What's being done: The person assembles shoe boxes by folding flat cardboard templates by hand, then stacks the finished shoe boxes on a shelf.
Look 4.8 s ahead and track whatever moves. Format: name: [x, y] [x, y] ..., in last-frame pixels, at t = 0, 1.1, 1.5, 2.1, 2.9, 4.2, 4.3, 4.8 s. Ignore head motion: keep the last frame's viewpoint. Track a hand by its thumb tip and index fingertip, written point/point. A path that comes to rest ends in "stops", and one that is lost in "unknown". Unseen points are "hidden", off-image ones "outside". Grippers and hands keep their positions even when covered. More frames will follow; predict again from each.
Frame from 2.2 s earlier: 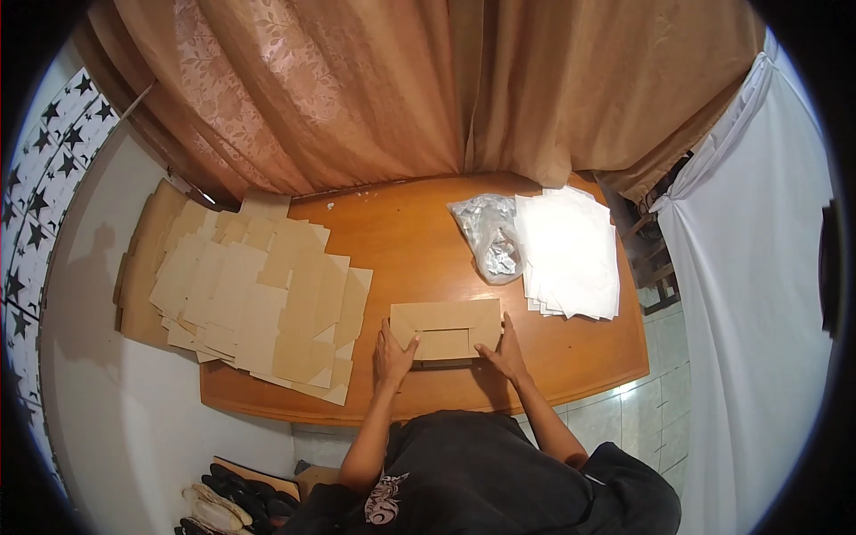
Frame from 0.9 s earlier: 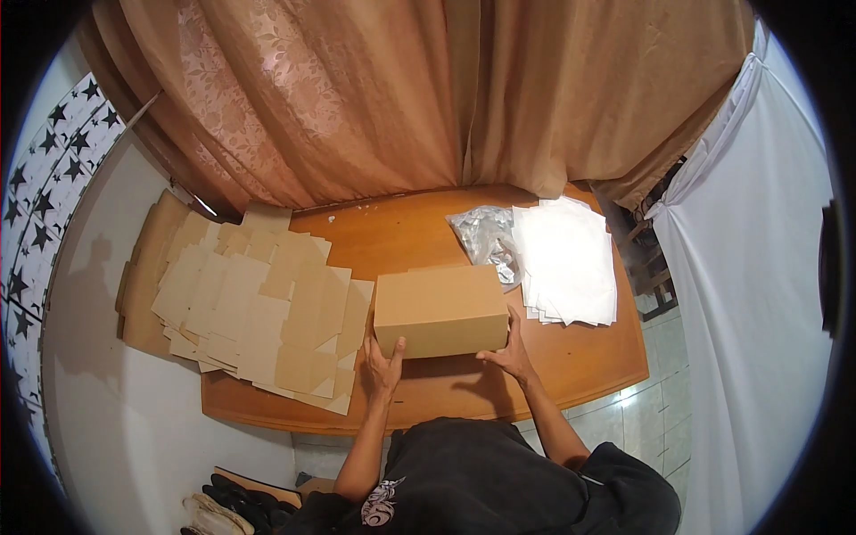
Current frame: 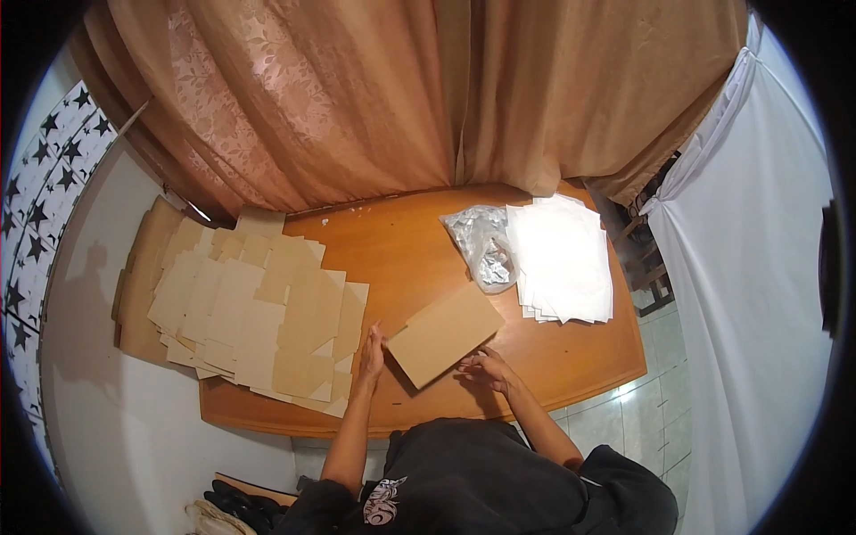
brown cardboard shoe box: [443, 336] [447, 332] [444, 340] [441, 320] [444, 317] [436, 294] stops
white tissue paper sheet: [562, 261] [562, 261] [562, 261] [562, 261] [562, 261] [562, 261] [563, 261] [586, 253]
left hand: [372, 327]/[380, 317] [398, 345]/[392, 335] [395, 351]/[390, 347] [380, 312]/[381, 304] [414, 373]/[393, 351] [570, 322]/[571, 300] [561, 319]/[562, 299] [568, 252]/[566, 249]
right hand: [469, 362]/[474, 346] [485, 356]/[503, 322] [491, 350]/[504, 329] [494, 319]/[494, 293] [487, 361]/[503, 333] [585, 319]/[587, 294] [584, 317]/[586, 291] [604, 291]/[631, 267]

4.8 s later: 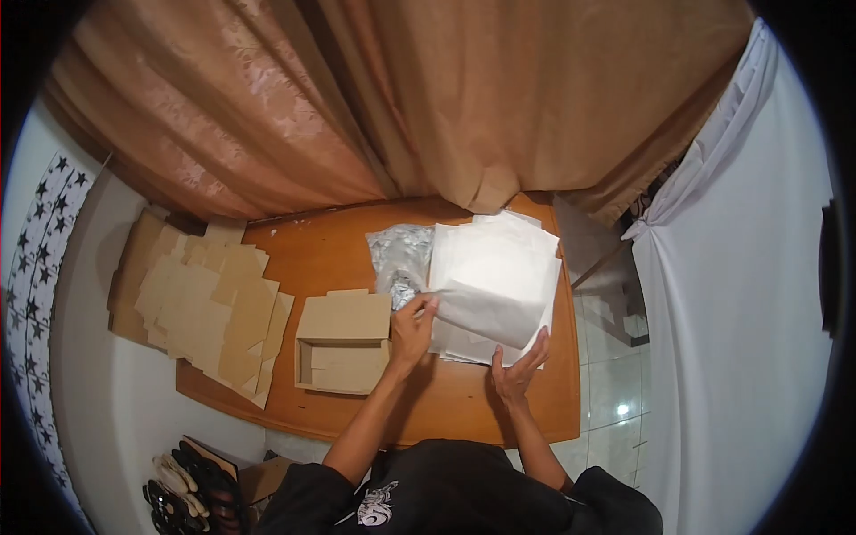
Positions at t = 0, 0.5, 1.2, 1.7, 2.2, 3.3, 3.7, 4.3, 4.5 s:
white tissue paper sheet: [492, 297] [345, 322] [341, 345] [343, 352] [344, 357] [321, 370] [347, 368] [351, 373] [354, 372]
left hand: [434, 304]/[437, 299] [288, 346]/[292, 340] [294, 381]/[291, 381] [289, 380]/[284, 380] [293, 379]/[288, 380] [291, 372]/[286, 353] [330, 389]/[328, 359] [326, 387]/[336, 357] [331, 386]/[339, 357]
right hand: [501, 350]/[539, 328] [406, 363]/[426, 347] [386, 351]/[403, 346] [396, 363]/[415, 352] [395, 376]/[417, 362] [360, 367]/[356, 343] [369, 374]/[364, 349] [377, 372]/[371, 349] [378, 372]/[374, 348]

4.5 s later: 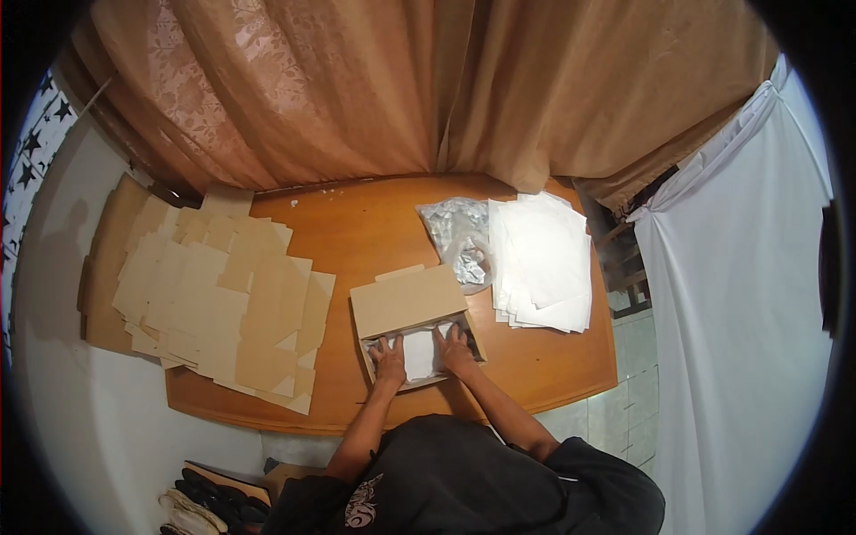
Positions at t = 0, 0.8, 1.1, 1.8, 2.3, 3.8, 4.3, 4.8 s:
brown cardboard shoe box: [416, 328] [416, 328] [416, 328] [412, 331] [413, 366] [413, 360] [451, 394] [478, 476]
small silver packet: hidden [481, 260] [482, 273] [383, 368] hidden hidden hidden hidden
left hand: [394, 373]/[400, 339] [408, 340]/[405, 336] [368, 339]/[370, 338] [354, 308]/[341, 312] [361, 342]/[354, 336] [420, 395]/[412, 385] [447, 393]/[418, 390] [436, 425]/[399, 427]
right hand: [443, 349]/[436, 324] [475, 275]/[481, 260] [474, 278]/[481, 266] [455, 283]/[473, 270] [470, 322]/[472, 317] [465, 313]/[460, 300] [476, 374]/[463, 356] [465, 404]/[456, 367]

